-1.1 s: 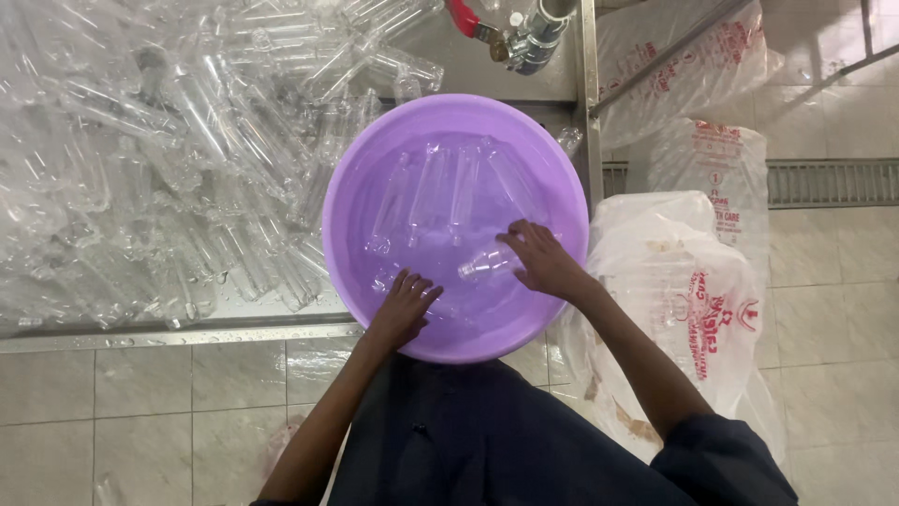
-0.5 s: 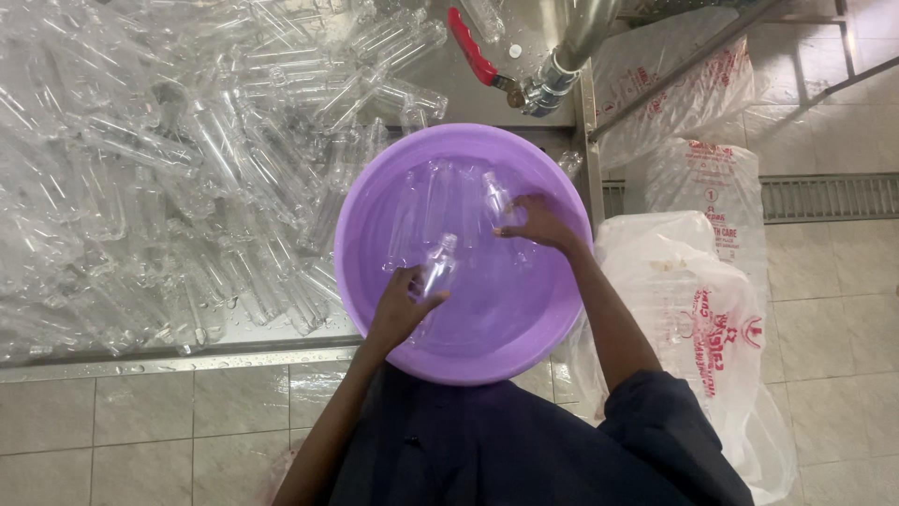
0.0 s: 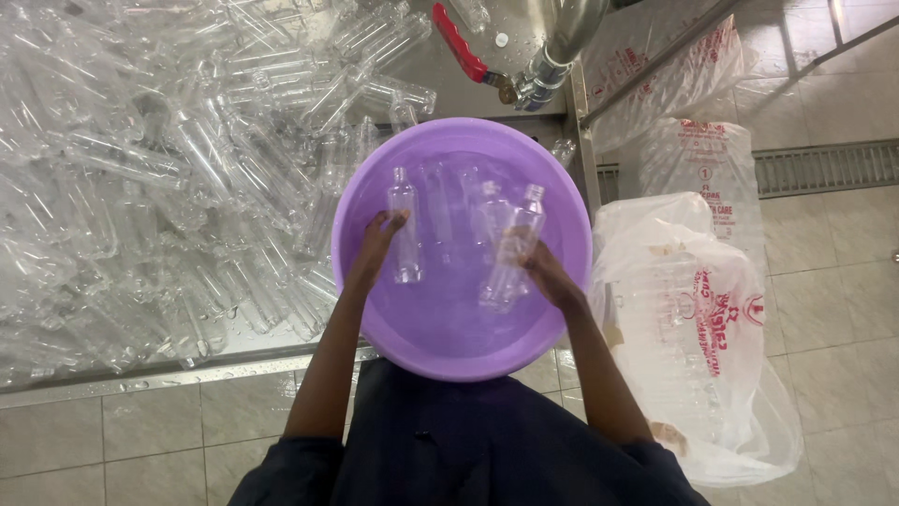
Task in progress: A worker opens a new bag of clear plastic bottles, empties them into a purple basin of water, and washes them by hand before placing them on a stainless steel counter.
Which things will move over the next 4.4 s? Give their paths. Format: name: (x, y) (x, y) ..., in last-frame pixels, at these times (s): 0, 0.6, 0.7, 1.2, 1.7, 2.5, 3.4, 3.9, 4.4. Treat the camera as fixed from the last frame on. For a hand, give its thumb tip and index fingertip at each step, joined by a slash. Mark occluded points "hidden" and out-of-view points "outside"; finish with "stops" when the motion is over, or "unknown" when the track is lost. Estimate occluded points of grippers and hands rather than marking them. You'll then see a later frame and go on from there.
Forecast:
bunch of clear plastic bottles: (458, 235) (429, 266) (434, 266) (447, 265) (451, 264) (451, 261) (452, 261) (449, 240) (457, 310)
left hand: (409, 224)/(406, 223) (433, 265)/(391, 247) (443, 266)/(391, 245) (457, 254)/(414, 221) (462, 250)/(425, 215) (461, 257)/(424, 220) (461, 252)/(424, 216) (439, 234)/(405, 208) (441, 247)/(429, 235)
right hand: (513, 261)/(515, 233) (421, 276)/(448, 252) (430, 282)/(464, 257) (437, 253)/(478, 225) (446, 248)/(484, 220) (447, 253)/(481, 235) (448, 250)/(484, 231) (460, 234)/(481, 214) (485, 272)/(477, 272)

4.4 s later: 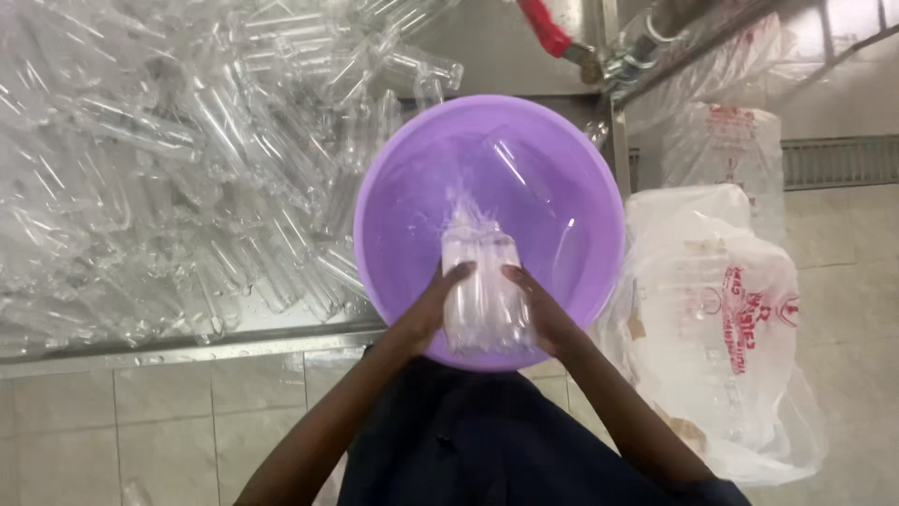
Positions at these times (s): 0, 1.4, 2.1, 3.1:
bunch of clear plastic bottles: (483, 288) (509, 295) (524, 307) (354, 64)
left hand: (475, 223)/(458, 209) (468, 239)/(454, 235) (492, 289)/(475, 269) (339, 36)/(308, 32)
right hand: (514, 250)/(502, 249) (503, 285)/(504, 208) (572, 282)/(533, 280) (374, 15)/(389, 31)

